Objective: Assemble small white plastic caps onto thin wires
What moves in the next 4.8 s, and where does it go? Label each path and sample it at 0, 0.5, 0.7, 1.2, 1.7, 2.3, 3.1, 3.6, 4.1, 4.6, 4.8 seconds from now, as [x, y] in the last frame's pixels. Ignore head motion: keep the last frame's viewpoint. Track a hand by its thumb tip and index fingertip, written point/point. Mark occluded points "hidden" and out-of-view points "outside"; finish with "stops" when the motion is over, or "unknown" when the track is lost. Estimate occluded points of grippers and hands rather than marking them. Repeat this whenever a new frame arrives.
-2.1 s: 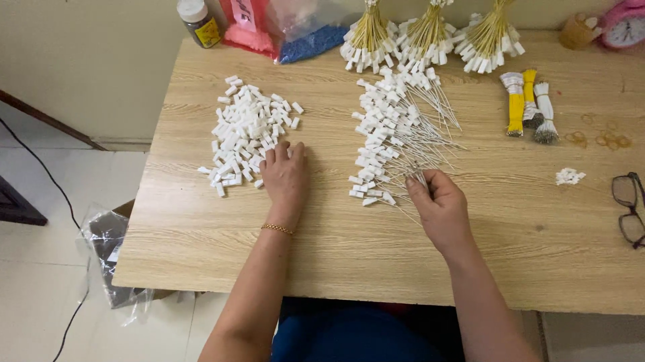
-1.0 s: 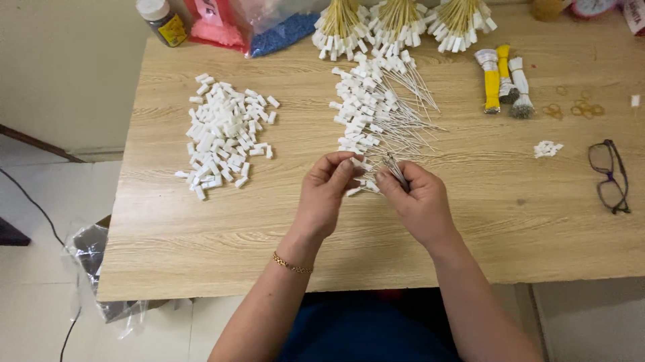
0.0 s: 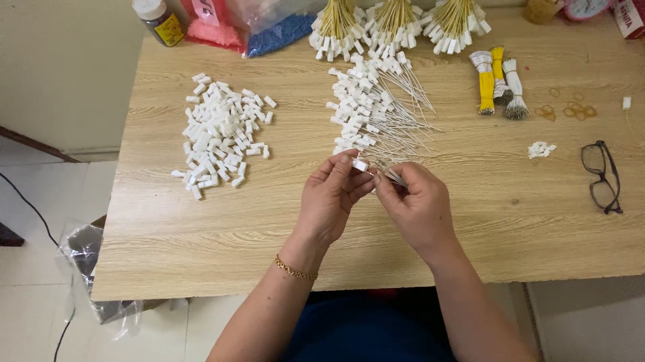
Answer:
bunch of thin white wires: [393, 176] [393, 174] [390, 173] [385, 174] [375, 156] [392, 168] [392, 174] [386, 174] [389, 174] [385, 177] [384, 179]
small white plastic cap: [266, 152] [266, 152] [266, 152] [266, 152] hidden hidden [360, 171] [359, 170] [357, 170] [358, 172] [361, 175]
left hand: [345, 158]/[355, 154] [352, 160]/[359, 156] [352, 159]/[359, 157] [355, 162]/[359, 162] [274, 154]/[266, 151] [346, 164]/[345, 151] [354, 166]/[359, 161] [351, 166]/[354, 161] [349, 163]/[353, 160] [350, 162]/[353, 162] [357, 166]/[357, 166]
right hand: [377, 175]/[380, 182] [380, 174]/[384, 179] [378, 174]/[382, 178] [377, 174]/[378, 184] [373, 161]/[376, 172] [378, 165]/[377, 164] [383, 173]/[379, 180] [377, 178]/[375, 182] stops

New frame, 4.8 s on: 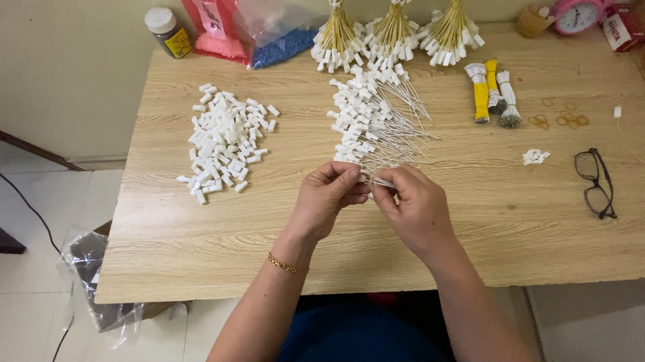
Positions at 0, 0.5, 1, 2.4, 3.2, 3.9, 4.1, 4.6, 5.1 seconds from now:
bunch of thin white wires: [383, 182] [380, 181] [380, 176] [381, 169] [399, 173] [391, 173] [391, 173] [394, 167] [391, 180]
left hand: [357, 170]/[358, 171] [358, 167]/[359, 171] [356, 167]/[355, 171] [265, 165]/[268, 165] [284, 163]/[284, 158] [358, 178]/[360, 175] [358, 177]/[360, 171] [360, 176]/[360, 175] [350, 173]/[355, 164]
right hand: [376, 182]/[378, 183] [377, 181]/[377, 183] [374, 178]/[376, 181] [380, 172]/[376, 172] [381, 176]/[380, 176] [378, 171]/[377, 179] [377, 174]/[376, 180] [384, 168]/[383, 174] [373, 178]/[372, 180]

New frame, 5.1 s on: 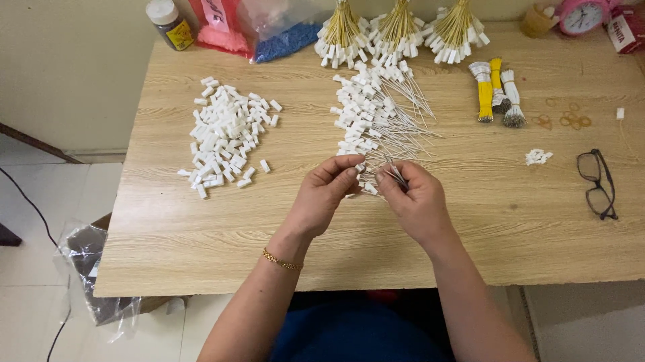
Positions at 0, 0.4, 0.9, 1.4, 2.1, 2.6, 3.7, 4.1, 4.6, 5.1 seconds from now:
bunch of thin white wires: [397, 177] [394, 178] [389, 179] [385, 178] [375, 182] [386, 161] [388, 177] [381, 176] [391, 176] [390, 179]
small white plastic cap: [360, 167] [362, 172] [362, 177] [360, 178] [358, 182] hidden hidden hidden hidden hidden
small white plastic cap: [265, 166] [265, 166] [265, 166] [265, 166] [265, 166] hidden [361, 175] stops
left hand: [355, 170]/[360, 161] [359, 174]/[362, 164] [358, 177]/[360, 169] [355, 179]/[356, 173] [357, 179]/[358, 173] [278, 170]/[271, 169] [359, 175]/[360, 172] [360, 180]/[358, 158] [359, 181]/[357, 166] [360, 181]/[359, 167]
right hand: [379, 174]/[378, 177] [380, 176]/[380, 178] [376, 178]/[378, 184] [373, 179]/[376, 186] [369, 187]/[372, 189] [378, 163]/[381, 177] [372, 182]/[372, 181] [366, 177]/[364, 180] [374, 178]/[374, 179] [377, 181]/[380, 181]

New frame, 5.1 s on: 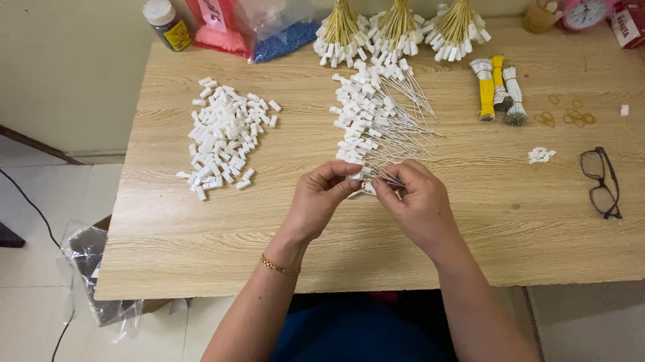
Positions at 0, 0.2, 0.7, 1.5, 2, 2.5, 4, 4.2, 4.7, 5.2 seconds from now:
bunch of thin white wires: [390, 180] [390, 179] [383, 180] [370, 183] [383, 150] [376, 171] [387, 178] stops
small white plastic cap: [356, 175] [354, 174] [362, 181] [350, 187] hidden hidden hidden hidden hidden hidden
small white plastic cap: [248, 174] [248, 174] [248, 174] [248, 174] [280, 170] [319, 166] [345, 171] [346, 172] [349, 174] [353, 177]
left hand: [360, 183]/[358, 168] [358, 182]/[356, 168] [364, 187]/[364, 175] [353, 192]/[350, 180] [249, 175]/[245, 173] [322, 173]/[319, 167] [349, 174]/[351, 163] [348, 176]/[351, 164] [351, 178]/[353, 166] [357, 180]/[360, 168]
right hand: [377, 183]/[380, 183] [379, 182]/[381, 182] [372, 184]/[374, 183] [358, 186]/[363, 191] [378, 154]/[374, 159] [371, 174]/[371, 172] [371, 175]/[371, 185] [372, 176]/[372, 186] [375, 178]/[375, 188] [375, 182]/[374, 193]

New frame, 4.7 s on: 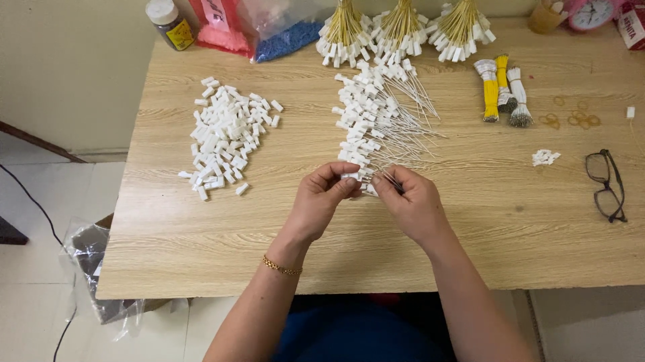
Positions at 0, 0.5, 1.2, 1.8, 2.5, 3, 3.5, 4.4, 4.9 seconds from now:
bunch of thin white wires: [390, 179] [388, 181] [381, 183] [376, 179] [386, 156] [396, 155] [390, 178] [395, 178] [397, 180]
small white plastic cap: [242, 188] [242, 188] [242, 188] [242, 188] hidden hidden [368, 172] [369, 175] [364, 172]
left hand: [353, 180]/[356, 168] [359, 181]/[362, 170] [358, 186]/[360, 173] [360, 186]/[362, 174] [273, 184]/[259, 168] [289, 180]/[286, 166] [364, 175]/[366, 165] [367, 175]/[368, 173] [357, 177]/[360, 166]
right hand: [377, 180]/[377, 190] [377, 183]/[376, 195] [370, 184]/[371, 194] [371, 180]/[372, 188] [378, 159]/[376, 165] [392, 157]/[390, 154] [382, 176]/[378, 177] [376, 180]/[375, 174] [382, 179]/[380, 179]

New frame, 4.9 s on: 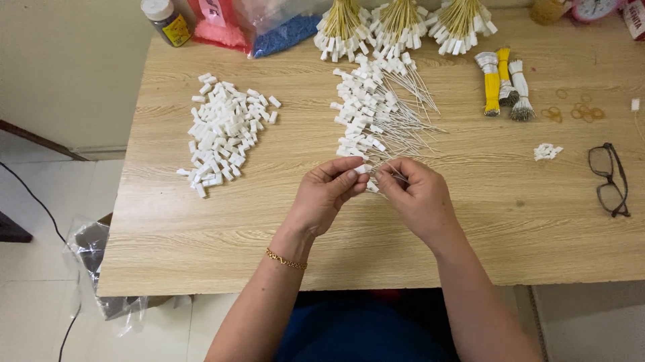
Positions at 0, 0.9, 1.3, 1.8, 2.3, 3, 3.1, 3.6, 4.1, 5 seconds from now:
bunch of thin white wires: [395, 176] [394, 178] [391, 180] [386, 177] [378, 175] [387, 158] [381, 163] [394, 170] [398, 173] [395, 180]
small white plastic cap: [273, 118] [273, 118] [273, 118] [273, 118] [273, 118] hidden hidden hidden [364, 170] [361, 172]
left hand: [355, 174]/[359, 162] [345, 159]/[360, 165] [347, 158]/[361, 167] [345, 157]/[356, 164] [347, 154]/[351, 162] [289, 130]/[284, 121] [297, 135]/[288, 129] [340, 163]/[339, 153] [362, 176]/[361, 164] [348, 162]/[362, 165]
right hand: [380, 175]/[378, 175] [379, 176]/[379, 176] [376, 179]/[379, 180] [373, 174]/[373, 178] [367, 172]/[369, 176] [386, 159]/[386, 160] [375, 169]/[377, 168] [384, 169]/[381, 166] [391, 172]/[385, 173] [381, 177]/[380, 181]

